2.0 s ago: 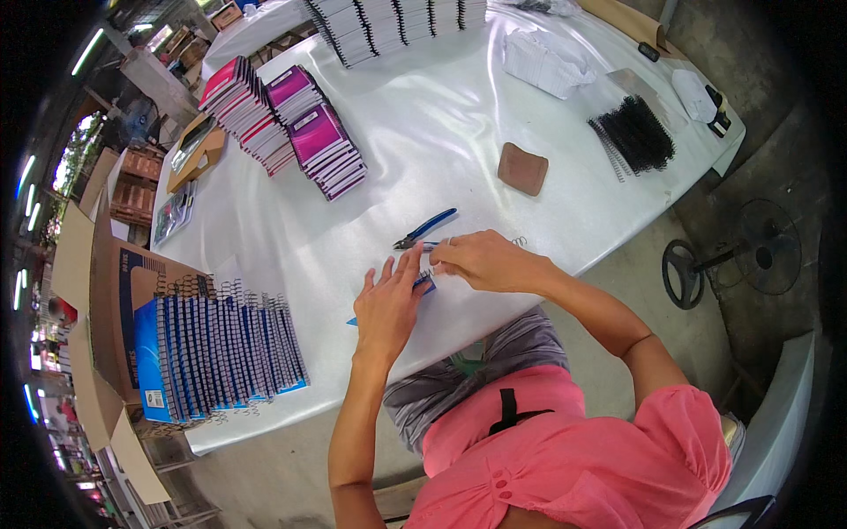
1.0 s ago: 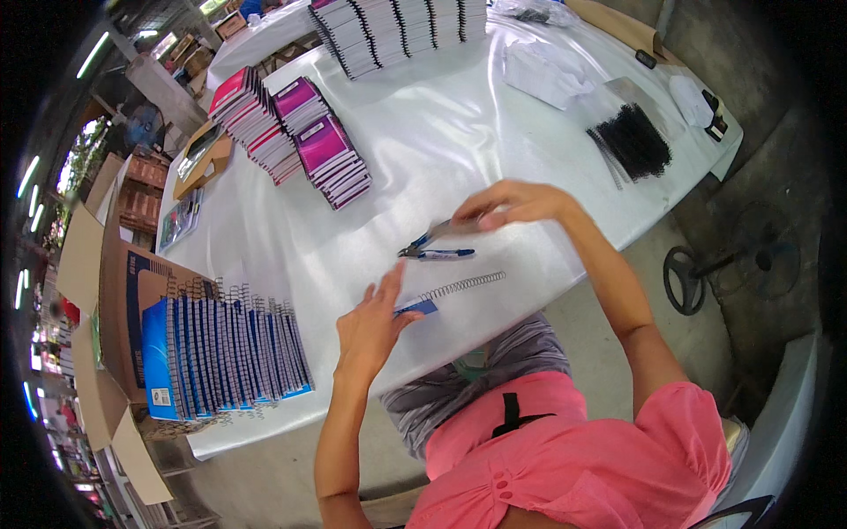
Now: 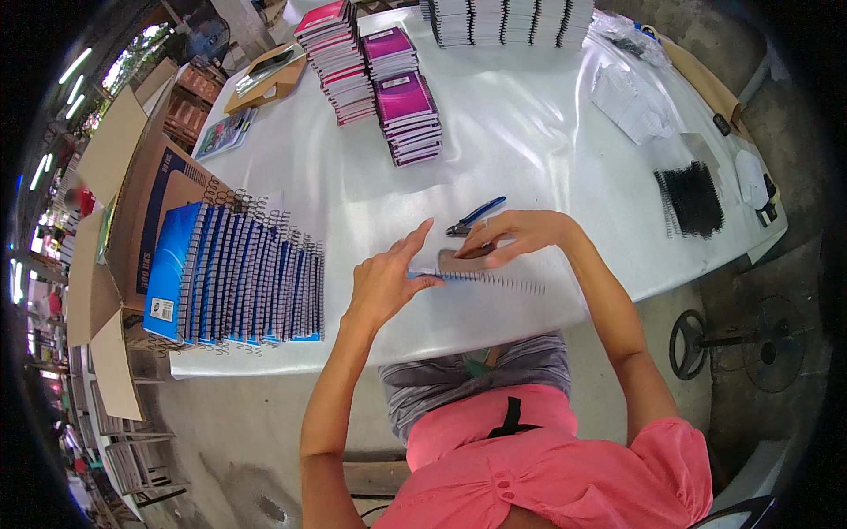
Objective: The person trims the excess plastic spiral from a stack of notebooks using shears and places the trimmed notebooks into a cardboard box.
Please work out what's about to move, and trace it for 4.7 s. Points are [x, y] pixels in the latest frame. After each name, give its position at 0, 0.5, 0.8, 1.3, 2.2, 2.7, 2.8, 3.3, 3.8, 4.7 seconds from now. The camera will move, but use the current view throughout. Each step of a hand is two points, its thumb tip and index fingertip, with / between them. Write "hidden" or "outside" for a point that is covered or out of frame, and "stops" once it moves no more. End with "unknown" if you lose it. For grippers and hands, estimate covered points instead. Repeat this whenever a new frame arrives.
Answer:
blue-handled shears: [472, 220] [472, 220] [472, 220] [472, 220] [472, 220] [472, 220] [472, 220] [472, 220] [472, 220] [438, 278]
brown pad: [462, 261] [456, 251] [460, 242] [442, 243] [522, 182] stops
blue spiral notebook: [433, 278] [441, 269] [446, 267] [449, 264] [434, 265] [439, 265] [445, 262] [433, 264] [448, 263] [407, 232]
left hand: [438, 289]/[427, 224] [435, 276]/[397, 218] [435, 272]/[403, 220] [433, 269]/[404, 222] [421, 269]/[423, 237] [419, 266]/[421, 237] [426, 266]/[427, 231] [416, 272]/[423, 244] [426, 269]/[425, 239] [418, 264]/[398, 227]
right hand: [491, 274]/[464, 255] [476, 260]/[461, 244] [489, 241]/[460, 234] [472, 251]/[449, 236] [428, 258]/[422, 246] [435, 244]/[434, 235] [449, 252]/[443, 242] [432, 265]/[421, 252] [452, 236]/[435, 222] [446, 288]/[444, 267]

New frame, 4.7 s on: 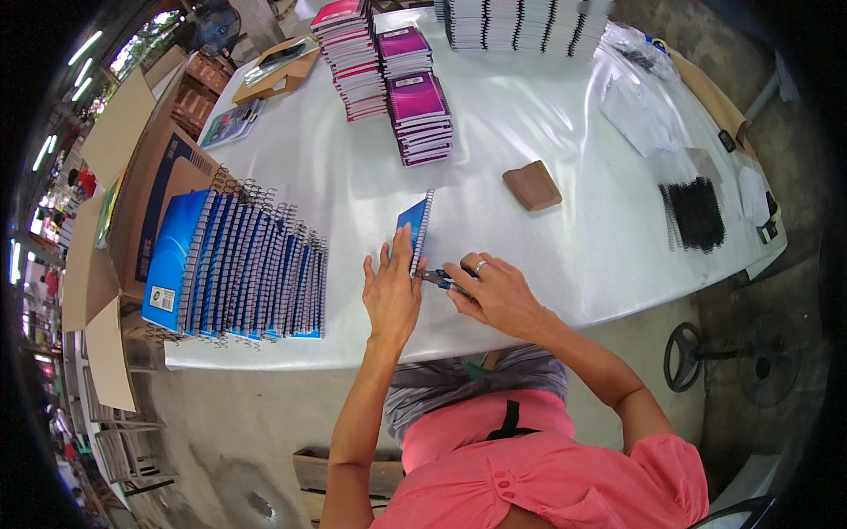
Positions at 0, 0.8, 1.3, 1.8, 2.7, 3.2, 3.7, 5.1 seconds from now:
blue-handled shears: [445, 279] [484, 225] stops
blue spiral notebook: [413, 231] [319, 241] [196, 215] [194, 253] [178, 264] [183, 259] [186, 257] [183, 266]
left hand: [423, 263]/[405, 226] [245, 418]/[217, 246] [134, 252]/[165, 249] [159, 259]/[177, 245] [124, 291]/[150, 257] [259, 353]/[242, 340] [254, 334]/[249, 313] [310, 339]/[288, 339]
right hand: [451, 290]/[450, 268] [322, 266]/[287, 201] [196, 219]/[183, 220] [219, 274]/[198, 272] [259, 260]/[245, 203] [297, 171]/[286, 223] [311, 198]/[302, 234] [336, 251]/[313, 233]

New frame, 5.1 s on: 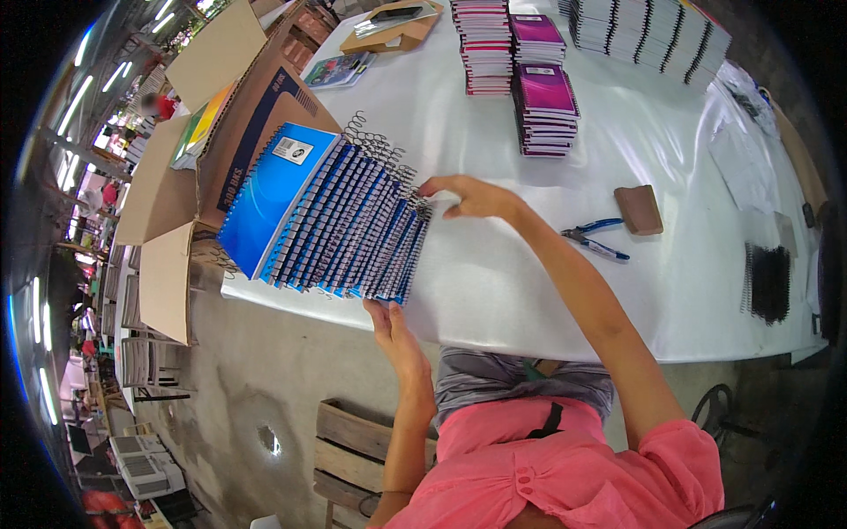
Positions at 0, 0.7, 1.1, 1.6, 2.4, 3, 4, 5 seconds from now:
blue-handled shears: [592, 238] [592, 238] [592, 238] [592, 238] [592, 238] [583, 254] [557, 270] [383, 250]
blue spiral notebook: [275, 200] [274, 198] [282, 195] [289, 182] [281, 188] [281, 209] stops
stack of blue spiral notebooks: [339, 222] [338, 218] [342, 223] [347, 232] [336, 236] [333, 248] stops
left hand: [393, 302]/[367, 296] [404, 305]/[372, 290] [375, 299]/[371, 286] [347, 298]/[357, 288] [280, 261]/[293, 227] [389, 228]/[380, 100] [396, 169]/[446, 119] [383, 171]/[467, 147]
right hand: [439, 221]/[418, 197] [421, 229]/[406, 209] [433, 238]/[424, 220] [449, 257]/[442, 239] [419, 137]/[378, 150] [577, 266]/[584, 242] [536, 268]/[523, 271] [416, 193]/[369, 290]

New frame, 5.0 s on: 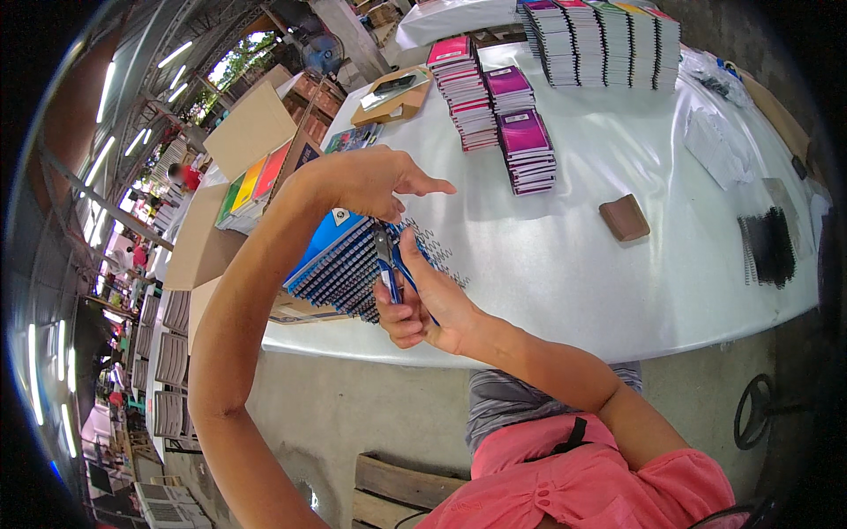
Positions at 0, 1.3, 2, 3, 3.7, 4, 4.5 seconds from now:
blue-handled shears: [390, 263] [401, 269] [401, 276] [415, 286] [419, 278] [418, 295] [418, 294]
left hand: [391, 220]/[450, 193] [400, 235]/[452, 215] [400, 238]/[451, 213] [404, 237]/[457, 220] [414, 248]/[445, 241] stops
right hand: [417, 233]/[388, 305] [429, 241]/[401, 306] [425, 247]/[393, 310] [437, 251]/[395, 312] [442, 254]/[411, 311] [439, 262]/[397, 318] [440, 260]/[399, 318]

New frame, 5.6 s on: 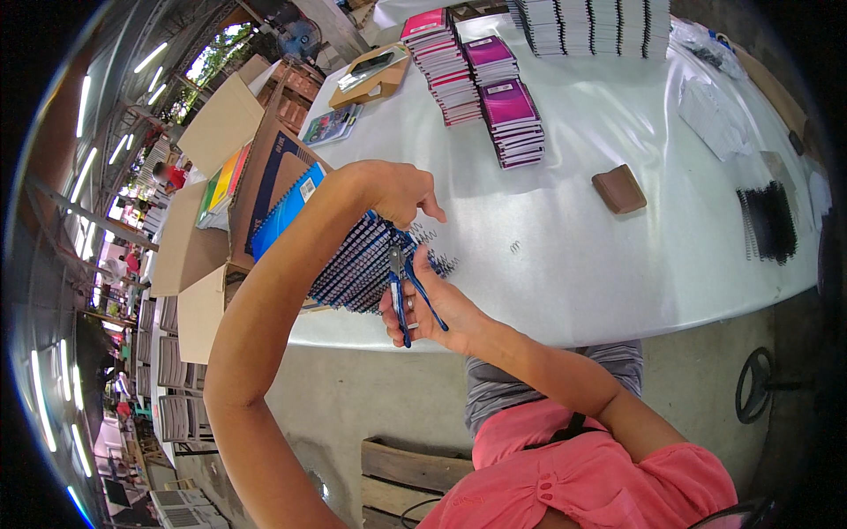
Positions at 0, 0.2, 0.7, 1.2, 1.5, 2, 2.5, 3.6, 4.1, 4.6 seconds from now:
blue-handled shears: [405, 280] [405, 276] [409, 280] [415, 284] [412, 284] [417, 287] [414, 289] [472, 284] [453, 295] [426, 291]
left hand: [393, 223]/[439, 219] [395, 224]/[441, 220] [397, 229]/[442, 219] [399, 223]/[447, 220] [399, 227]/[450, 220] [404, 220]/[462, 222] [404, 221]/[465, 219] [447, 230]/[479, 222] [405, 229]/[458, 234] [421, 240]/[474, 230]
right hand: [425, 243]/[387, 306] [427, 239]/[395, 302] [429, 245]/[395, 304] [438, 248]/[398, 307] [433, 248]/[398, 307] [439, 252]/[402, 309] [434, 252]/[400, 313] [475, 264]/[467, 297] [454, 272]/[444, 307] [437, 255]/[409, 306]

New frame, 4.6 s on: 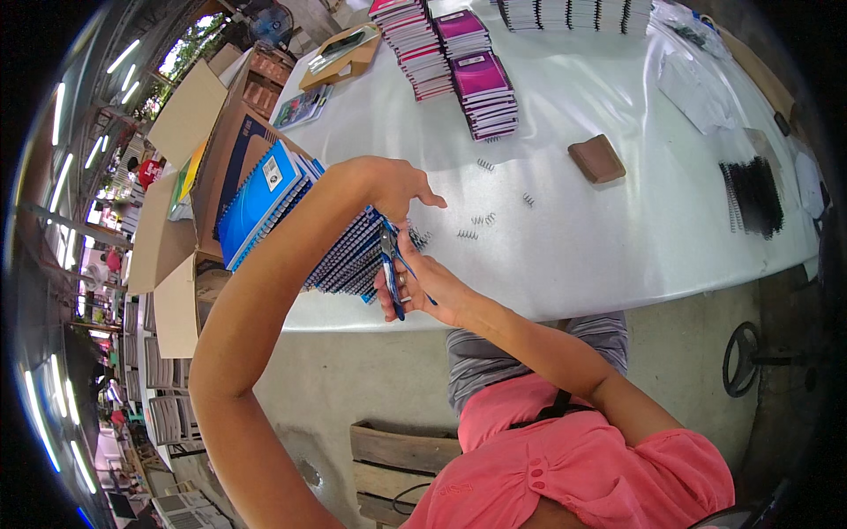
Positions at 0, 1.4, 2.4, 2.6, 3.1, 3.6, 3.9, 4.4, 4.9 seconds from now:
blue-handled shears: [396, 267] [398, 280] [399, 275] [399, 276] [403, 279] [407, 282] [405, 282] [410, 285] [406, 277]
left hand: [390, 215]/[444, 203] [386, 220]/[441, 207] [389, 223]/[442, 217] [389, 226]/[441, 221] [392, 227]/[444, 223] [403, 234]/[445, 227] [400, 235]/[444, 225] [402, 230]/[447, 225] [400, 239]/[431, 232]
right hand: [406, 229]/[380, 285] [411, 243]/[389, 299] [415, 243]/[392, 298] [413, 245]/[396, 300] [417, 242]/[394, 296] [421, 247]/[396, 299] [418, 245]/[395, 299] [423, 250]/[399, 302] [420, 248]/[408, 300]

